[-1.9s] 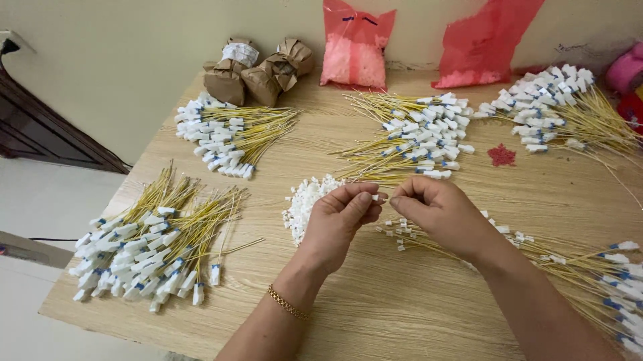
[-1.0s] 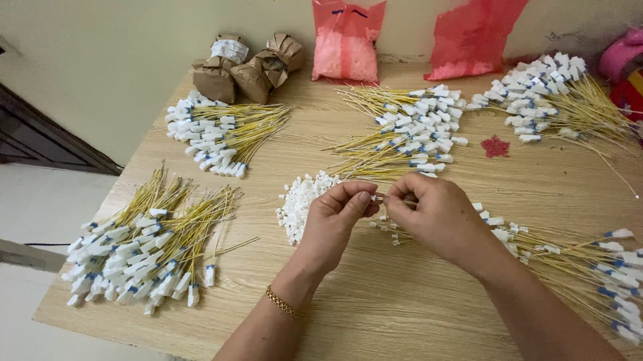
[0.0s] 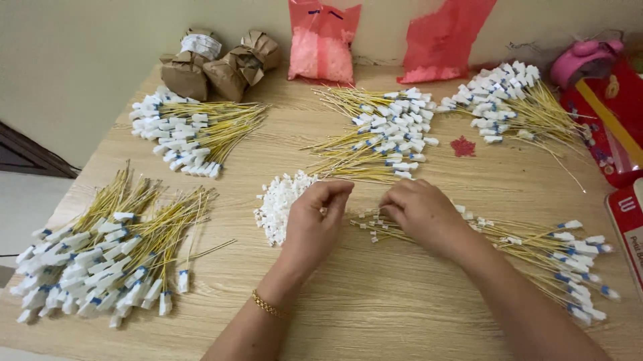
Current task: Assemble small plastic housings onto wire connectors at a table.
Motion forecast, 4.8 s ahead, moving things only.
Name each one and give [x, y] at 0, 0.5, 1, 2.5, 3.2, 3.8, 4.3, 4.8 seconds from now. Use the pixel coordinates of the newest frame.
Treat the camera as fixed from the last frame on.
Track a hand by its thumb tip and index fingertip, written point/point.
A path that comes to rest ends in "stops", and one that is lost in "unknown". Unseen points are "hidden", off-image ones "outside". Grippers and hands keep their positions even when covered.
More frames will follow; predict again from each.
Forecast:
bunch of yellow wires with white connectors: [397, 231] [428, 215] [462, 224] [516, 219] [523, 219] stops
yellow wire with white connector: hidden hidden hidden hidden [374, 178] [382, 216] stops
left hand: [349, 195]/[355, 187] [374, 231]/[380, 209] [393, 238]/[395, 202] [428, 206]/[442, 190] [346, 197]/[356, 184] [381, 221]/[387, 218] [356, 219]/[360, 216] [364, 220]/[365, 216]
right hand: [387, 213]/[385, 210] [452, 205]/[441, 192] [502, 270]/[503, 198] [504, 241]/[498, 216] [395, 198]/[400, 190] [395, 218]/[398, 207] [413, 215]/[413, 191] [377, 214]/[371, 216]

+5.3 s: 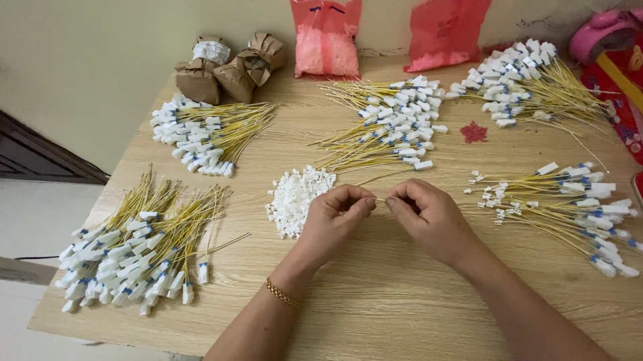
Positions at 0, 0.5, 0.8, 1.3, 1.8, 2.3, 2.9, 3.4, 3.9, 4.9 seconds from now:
left hand: [373, 203]/[374, 202] [374, 201]/[375, 199] [374, 203]/[375, 202] [335, 193]/[334, 183] [346, 196]/[340, 197] [367, 202]/[377, 200] [367, 198]/[378, 198] [364, 197]/[374, 192] [367, 198]/[372, 195] [374, 206]/[376, 202]

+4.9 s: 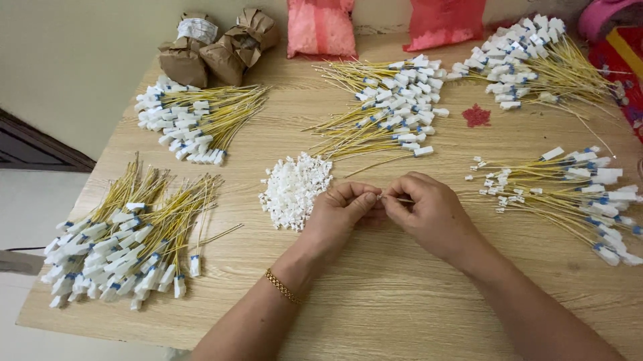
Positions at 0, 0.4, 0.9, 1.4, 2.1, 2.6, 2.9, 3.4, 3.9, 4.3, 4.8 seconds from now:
yellow wire with white connector: [404, 200] [402, 200] [400, 198] [417, 212] stops
yellow wire with white connector: [388, 160] [388, 160] [388, 160] [388, 154] [414, 196] [387, 198] [386, 196] [389, 197] [394, 192] [397, 194] [399, 196]
small white plastic housing: [379, 198] [375, 197] [375, 196] [368, 211] stops
left hand: [372, 195]/[374, 191] [366, 192]/[371, 190] [375, 196]/[376, 194] [370, 191]/[371, 178] [363, 203]/[364, 207] [358, 200]/[361, 199] [361, 200]/[364, 196] [362, 200]/[365, 197] [324, 170]/[323, 165] [326, 166]/[320, 167] [320, 170]/[319, 170]
right hand: [386, 202]/[391, 204] [386, 206]/[386, 205] [389, 206]/[387, 207] [425, 162]/[428, 152] [470, 187]/[460, 196] [372, 200]/[365, 197] [381, 199]/[375, 201] [376, 200]/[368, 198] [383, 190]/[379, 193] [381, 198]/[378, 195] [386, 196]/[383, 197]

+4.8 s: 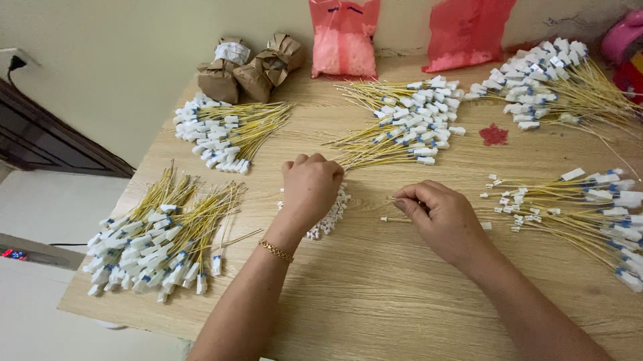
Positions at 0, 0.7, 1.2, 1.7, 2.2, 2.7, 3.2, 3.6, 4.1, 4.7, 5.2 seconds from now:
left hand: [339, 177]/[338, 177] [372, 188]/[374, 185] [386, 199]/[391, 192] [384, 200]/[389, 191] [386, 203]/[393, 194] [387, 202]/[393, 195] [391, 201]/[393, 193] [390, 202]/[392, 194] [392, 203]/[394, 197] [380, 196]/[383, 190] [380, 197]/[383, 191]
right hand: [401, 203]/[398, 203] [406, 202]/[400, 206] [408, 205]/[404, 210] [404, 211]/[403, 216] [407, 209]/[409, 216] [405, 212]/[408, 218] [406, 206]/[406, 208] [408, 207]/[406, 210] [402, 207]/[400, 212] [406, 200]/[406, 198] [402, 198]/[406, 201]

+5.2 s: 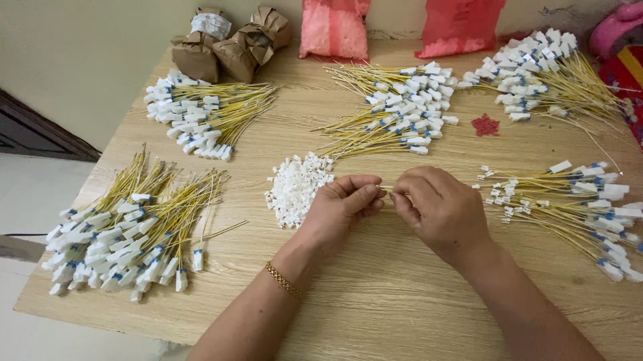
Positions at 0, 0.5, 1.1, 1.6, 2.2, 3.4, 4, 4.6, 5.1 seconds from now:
yellow wire with white connector: [400, 192] [414, 195] [417, 197] [415, 198] [414, 195] [425, 208] stops
yellow wire with white connector: hidden hidden hidden hidden hidden [374, 150] [408, 183] [399, 184] [397, 184]
small white plastic housing: [380, 189] [384, 191] [386, 190] [392, 192] [390, 194] [377, 209] stops
left hand: [373, 188]/[376, 181] [376, 191]/[379, 183] [377, 190]/[380, 183] [382, 192]/[383, 185] [387, 197]/[389, 191] [372, 190]/[376, 176] [380, 190]/[383, 201] [374, 184]/[380, 191] [376, 188]/[377, 185]
right hand: [396, 189]/[401, 192] [403, 189]/[408, 195] [406, 191]/[411, 200] [397, 197]/[403, 200] [392, 198]/[392, 200] [411, 153]/[415, 138] [450, 173]/[456, 171] [386, 185]/[380, 185] [389, 187]/[385, 190]

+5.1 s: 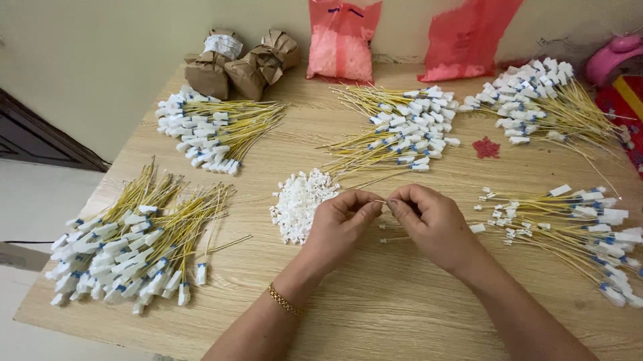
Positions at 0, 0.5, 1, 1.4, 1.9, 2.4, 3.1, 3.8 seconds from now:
yellow wire with white connector: [402, 204] [402, 207] [415, 209] [412, 206] [404, 207] [401, 206] [407, 209] [407, 212]
left hand: [382, 206]/[383, 203] [379, 205]/[380, 202] [350, 194]/[349, 191] [367, 194]/[366, 190] [370, 211]/[373, 204] [377, 207]/[377, 206] [381, 215]/[377, 196] [382, 218]/[380, 203]
right hand: [394, 206]/[390, 209] [388, 211]/[385, 209] [395, 210]/[392, 211] [393, 212]/[390, 215] [394, 213]/[392, 216] [392, 209]/[388, 213] [396, 213]/[394, 216] [395, 216]/[396, 221]

